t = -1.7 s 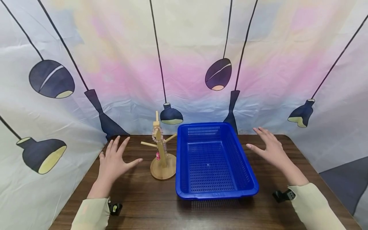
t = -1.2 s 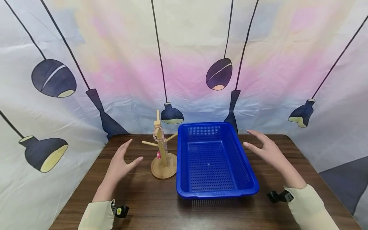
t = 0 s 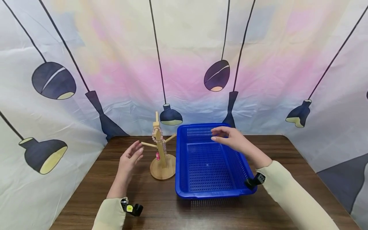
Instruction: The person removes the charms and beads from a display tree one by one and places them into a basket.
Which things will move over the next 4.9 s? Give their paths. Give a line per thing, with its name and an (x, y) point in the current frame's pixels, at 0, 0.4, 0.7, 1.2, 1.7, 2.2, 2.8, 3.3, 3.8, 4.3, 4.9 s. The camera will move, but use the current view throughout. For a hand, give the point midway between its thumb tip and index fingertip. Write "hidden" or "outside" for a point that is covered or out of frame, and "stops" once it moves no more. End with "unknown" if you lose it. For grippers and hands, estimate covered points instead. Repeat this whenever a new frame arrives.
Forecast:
left hand: (135, 146) (137, 145) (138, 143) (141, 142) (144, 140) (145, 141) stops
right hand: (207, 135) (194, 133) (185, 132) (171, 133) (163, 132) (156, 131) (155, 130) stops

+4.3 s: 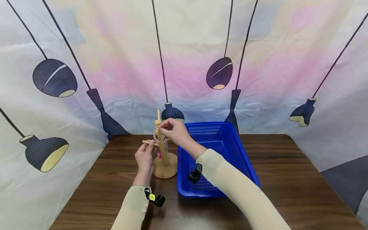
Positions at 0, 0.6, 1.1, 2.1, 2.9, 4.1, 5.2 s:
pink bead bracelet with a tag: (158, 134) (157, 136) (157, 138) (157, 143) (173, 147) (189, 156) (194, 162)
right hand: (155, 129) (155, 131) (154, 132) (153, 136) (169, 141) (186, 151) (190, 157)

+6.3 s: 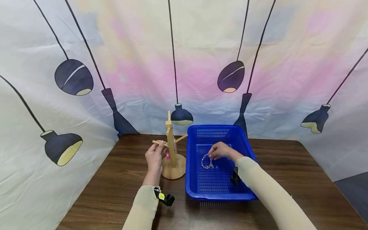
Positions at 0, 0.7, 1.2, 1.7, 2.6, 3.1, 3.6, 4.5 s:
right hand: (204, 157) (206, 158) (206, 159) (206, 160) (205, 159) (205, 156) (203, 148) (187, 140)

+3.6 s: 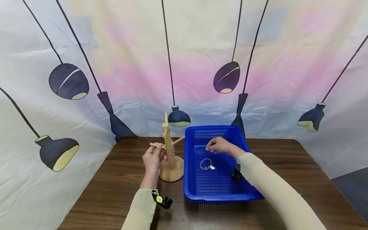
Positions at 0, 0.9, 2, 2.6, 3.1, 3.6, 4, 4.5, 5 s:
right hand: (201, 149) (184, 141) (178, 138) (177, 143) (175, 147) (171, 150) (166, 153) (160, 154) (160, 153)

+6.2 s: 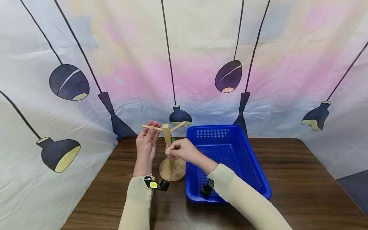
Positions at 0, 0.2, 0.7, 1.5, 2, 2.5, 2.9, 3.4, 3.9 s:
right hand: (161, 154) (161, 153) (161, 153) (164, 146) (168, 147) (167, 148) stops

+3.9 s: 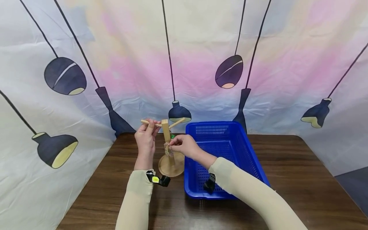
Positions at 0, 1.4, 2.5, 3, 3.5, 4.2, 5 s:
pale translucent bead bracelet with a tag: (168, 149) (168, 157) (183, 154) (196, 158) (204, 165) (208, 169) (211, 168)
right hand: (165, 147) (163, 152) (179, 149) (193, 153) (201, 161) (205, 164) (209, 162)

